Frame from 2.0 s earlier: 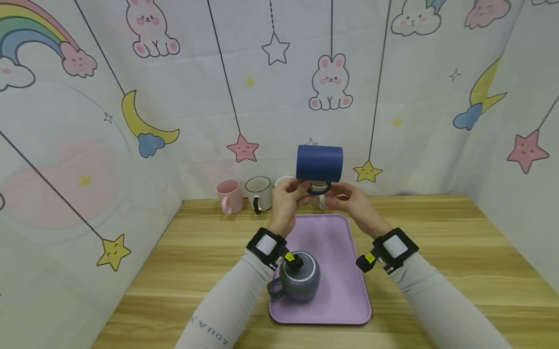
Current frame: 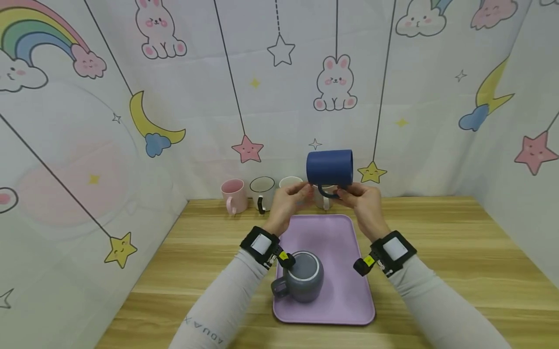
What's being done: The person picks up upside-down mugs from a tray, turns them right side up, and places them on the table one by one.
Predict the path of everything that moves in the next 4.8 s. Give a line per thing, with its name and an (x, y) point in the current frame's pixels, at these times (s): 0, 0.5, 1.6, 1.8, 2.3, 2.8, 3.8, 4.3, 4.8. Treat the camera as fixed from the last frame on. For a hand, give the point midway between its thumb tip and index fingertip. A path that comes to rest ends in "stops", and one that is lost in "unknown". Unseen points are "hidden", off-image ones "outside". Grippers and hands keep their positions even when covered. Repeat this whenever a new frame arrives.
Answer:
dark blue mug: (329, 169) (338, 168) (365, 166) (370, 168) (370, 173) (367, 180) (358, 191) stops
left hand: (305, 185) (289, 205) (277, 236) stops
right hand: (332, 188) (339, 188) (360, 187) (362, 188) (364, 191) (360, 197) (352, 205) (351, 202) (354, 210)

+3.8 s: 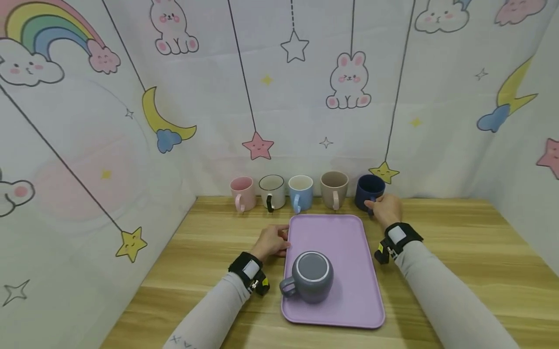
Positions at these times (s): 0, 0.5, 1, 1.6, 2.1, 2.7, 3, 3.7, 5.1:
gray mug with white interior: (312, 276) (312, 276) (312, 276) (312, 276) (312, 276) (312, 276) (312, 276) (313, 276) (322, 249)
left hand: (286, 234) (285, 234) (286, 234) (286, 235) (286, 234) (286, 244) (285, 268) (287, 277) (297, 248)
right hand: (363, 206) (362, 202) (365, 211) (361, 226) (357, 233) (356, 236) stops

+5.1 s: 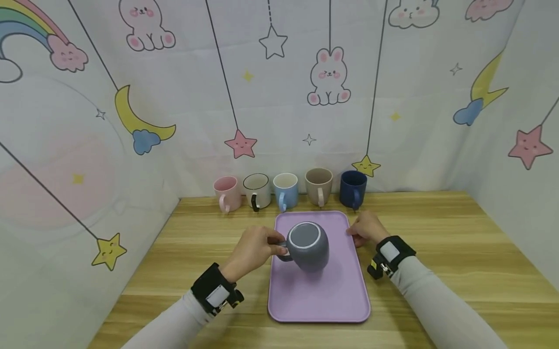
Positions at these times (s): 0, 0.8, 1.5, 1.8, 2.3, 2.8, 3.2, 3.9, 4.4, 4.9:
gray mug with white interior: (307, 246) (317, 213) (321, 195) (319, 187) (319, 180) (322, 179) (320, 179) (319, 181) (326, 177) (351, 164)
left hand: (282, 247) (292, 220) (298, 209) (298, 203) (300, 197) (305, 197) (311, 200) (309, 203) (292, 219) (272, 237)
right hand: (343, 233) (343, 233) (332, 215) (321, 212) (316, 204) (317, 199) (320, 196) (320, 198) (329, 194) (349, 184)

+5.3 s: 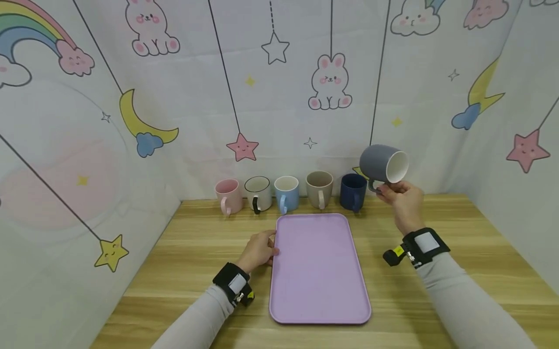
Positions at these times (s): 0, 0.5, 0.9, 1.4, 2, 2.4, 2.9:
gray mug with white interior: (383, 165) (404, 168) (401, 180) (389, 192) (384, 191) stops
right hand: (373, 186) (392, 187) (391, 198) (381, 206) (379, 199) stops

